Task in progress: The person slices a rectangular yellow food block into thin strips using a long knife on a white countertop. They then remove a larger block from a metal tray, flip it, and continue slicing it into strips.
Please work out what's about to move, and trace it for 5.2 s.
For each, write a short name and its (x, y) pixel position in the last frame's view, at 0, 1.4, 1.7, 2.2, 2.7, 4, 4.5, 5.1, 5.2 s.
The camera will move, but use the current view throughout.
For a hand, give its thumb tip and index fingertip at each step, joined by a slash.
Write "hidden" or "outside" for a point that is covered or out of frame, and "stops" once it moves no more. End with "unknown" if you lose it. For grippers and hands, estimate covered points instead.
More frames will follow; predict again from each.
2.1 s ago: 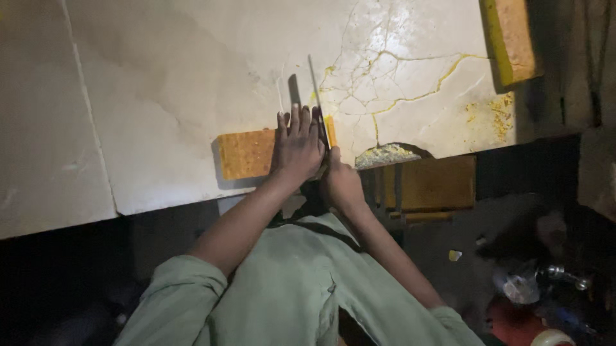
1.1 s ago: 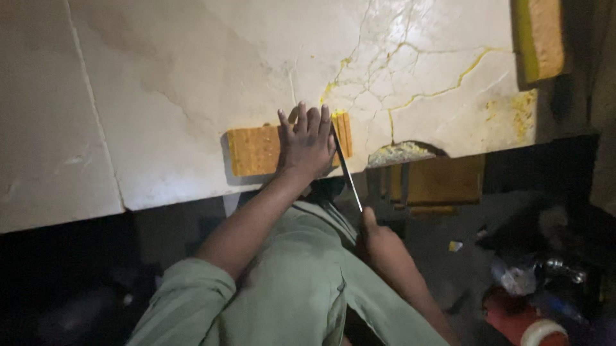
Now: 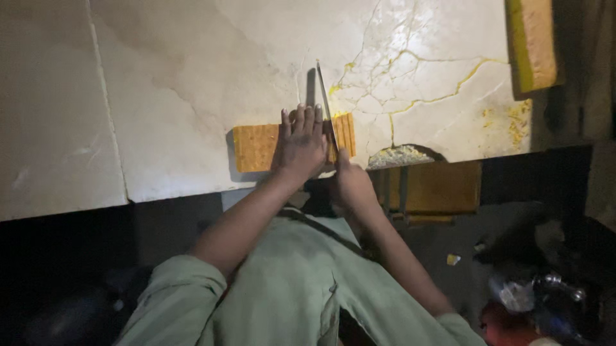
long knife: (331, 127) (326, 132) (333, 174) (314, 116) (318, 133) (310, 141) (317, 174) (321, 188) (312, 174)
left hand: (326, 137)/(317, 104) (318, 136)/(309, 104) (316, 141)/(309, 109) (310, 135)/(305, 106) (309, 138)/(301, 105) (302, 140)/(291, 108) (298, 142)/(288, 110) stops
right hand: (337, 176)/(343, 155) (330, 173)/(338, 168) (334, 238)/(346, 186) (315, 171)/(327, 144) (324, 187)/(331, 156) (311, 192)/(322, 162) (327, 229)/(326, 193) (314, 232)/(323, 203) (318, 226)/(324, 195)

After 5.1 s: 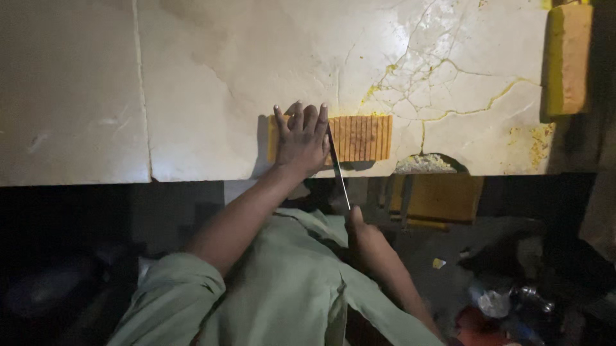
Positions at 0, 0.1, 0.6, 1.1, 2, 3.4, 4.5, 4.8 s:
long knife: (344, 187) (334, 172) (336, 172) (319, 113) (328, 182) (317, 178) (299, 131) (302, 162)
left hand: (326, 141)/(322, 107) (326, 140)/(320, 106) (321, 138)/(316, 104) (307, 129)/(312, 99) (313, 141)/(310, 106) (303, 138)/(298, 104) (290, 133)/(286, 101) (293, 136)/(286, 100)
right hand: (333, 230)/(343, 202) (335, 224)/(344, 194) (332, 216)/(343, 190) (311, 165)/(328, 135) (324, 219)/(333, 212) (315, 223)/(321, 208) (297, 171)/(305, 164) (299, 220)/(318, 189)

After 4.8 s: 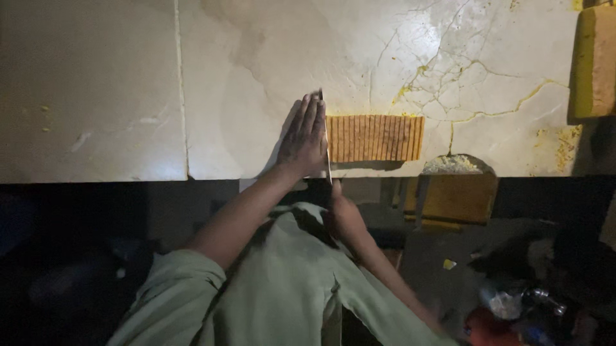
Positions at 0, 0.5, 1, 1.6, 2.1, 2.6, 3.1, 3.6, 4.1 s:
long knife: (328, 161) (336, 185) (322, 125) (317, 118) (318, 181) (360, 129) (440, 127) (380, 78) outside
golden-brown rectangular cake loaf: (363, 138) (363, 137) (362, 136) (362, 135) (364, 139) (361, 135) (361, 135) (328, 124) (52, 3)
yellow cake end slice: hidden hidden hidden hidden hidden (295, 130) outside hidden hidden
left hand: (323, 135)/(318, 101) (319, 134)/(317, 100) (313, 134)/(312, 99) (311, 124)/(305, 96) (306, 135)/(304, 101) (296, 128)/(280, 112) (344, 78)/(340, 32) (294, 159)/(276, 132) (61, 52)/outside
right hand: (326, 218)/(344, 187) (331, 218)/(337, 189) (323, 165)/(329, 175) (304, 175)/(321, 143) (326, 208)/(316, 221) (341, 188)/(354, 166) (425, 173)/(435, 158) (381, 124)/(384, 117) (161, 23)/outside

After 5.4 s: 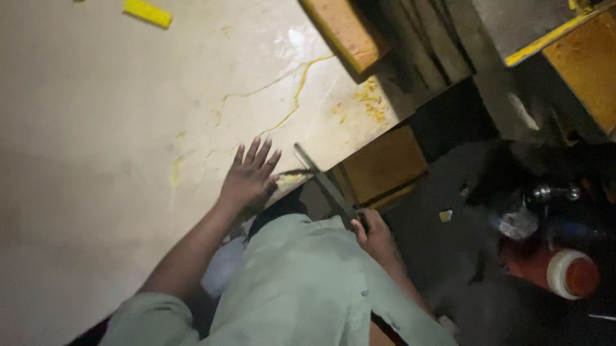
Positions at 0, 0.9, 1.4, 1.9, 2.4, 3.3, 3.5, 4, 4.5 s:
long knife: (333, 192) (370, 161) (351, 125) (323, 180) (249, 206) (233, 198) (254, 185) (240, 207) (249, 220)
orange-yellow rectangular cake loaf: (339, 24) (299, 53) (190, 148) (156, 175) (168, 225) (162, 230) (163, 231) (159, 231) (157, 234)
yellow cake end slice: hidden hidden hidden hidden hidden (213, 192) (219, 181) hidden hidden
left hand: (274, 178)/(276, 152) (328, 61)/(320, 23) (208, 173)/(170, 144) (240, 171)/(229, 131) (227, 216)/(192, 175) (216, 203)/(194, 179) (232, 218)/(226, 198) (201, 202)/(190, 186) (206, 203)/(186, 183)
right hand: (353, 221)/(358, 214) (382, 185)/(389, 187) (367, 152)/(373, 151) (330, 204)/(331, 185) (266, 242)/(266, 224) (255, 235)/(256, 221) (266, 237)/(273, 224) (264, 244)/(263, 228) (273, 253)/(270, 233)

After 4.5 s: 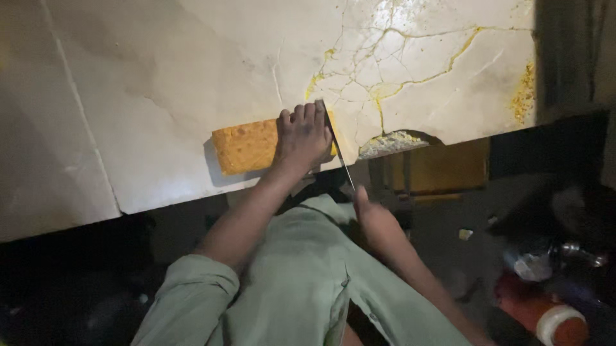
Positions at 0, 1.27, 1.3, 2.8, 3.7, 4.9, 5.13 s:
long knife: (345, 166) (329, 143) (334, 159) (328, 163) (306, 114) (306, 143) (290, 108)
left hand: (326, 131)/(317, 103) (316, 133)/(304, 101) (316, 135)/(304, 101) (306, 134)/(294, 104) (299, 132)/(286, 99) (294, 135)/(280, 102) (290, 136)/(275, 100)
right hand: (358, 207)/(360, 187) (341, 189)/(347, 167) (346, 197)/(349, 178) (339, 202)/(347, 192) (313, 171)/(322, 138) (321, 193)/(324, 163) (299, 176)/(310, 142)

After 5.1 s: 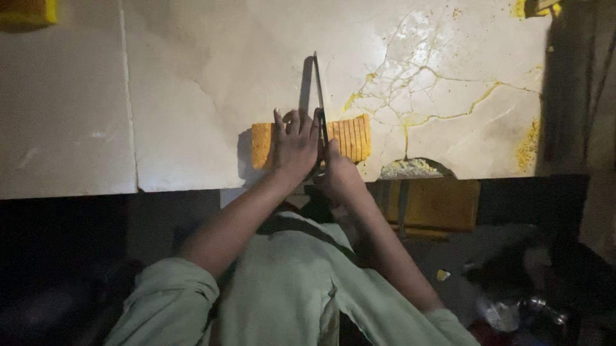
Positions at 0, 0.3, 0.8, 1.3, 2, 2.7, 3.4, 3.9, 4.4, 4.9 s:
long knife: (324, 120) (339, 191) (323, 148) (319, 125) (312, 120) (307, 124) (299, 121) (305, 145) (312, 185) (300, 163)
left hand: (320, 146)/(314, 110) (321, 148)/(315, 115) (318, 149)/(310, 114) (312, 141)/(305, 108) (305, 140)/(302, 107) (303, 141)/(297, 111) (292, 136)/(289, 109) (298, 141)/(290, 110) (299, 148)/(292, 115) (292, 142)/(285, 112)
right hand: (320, 185)/(336, 155) (341, 236)/(343, 202) (322, 192)/(336, 180) (316, 180)/(330, 149) (307, 172)/(322, 145) (307, 179)/(318, 157) (298, 172)/(310, 142) (302, 193)/(316, 161) (314, 247)/(320, 207) (298, 215)/(307, 177)

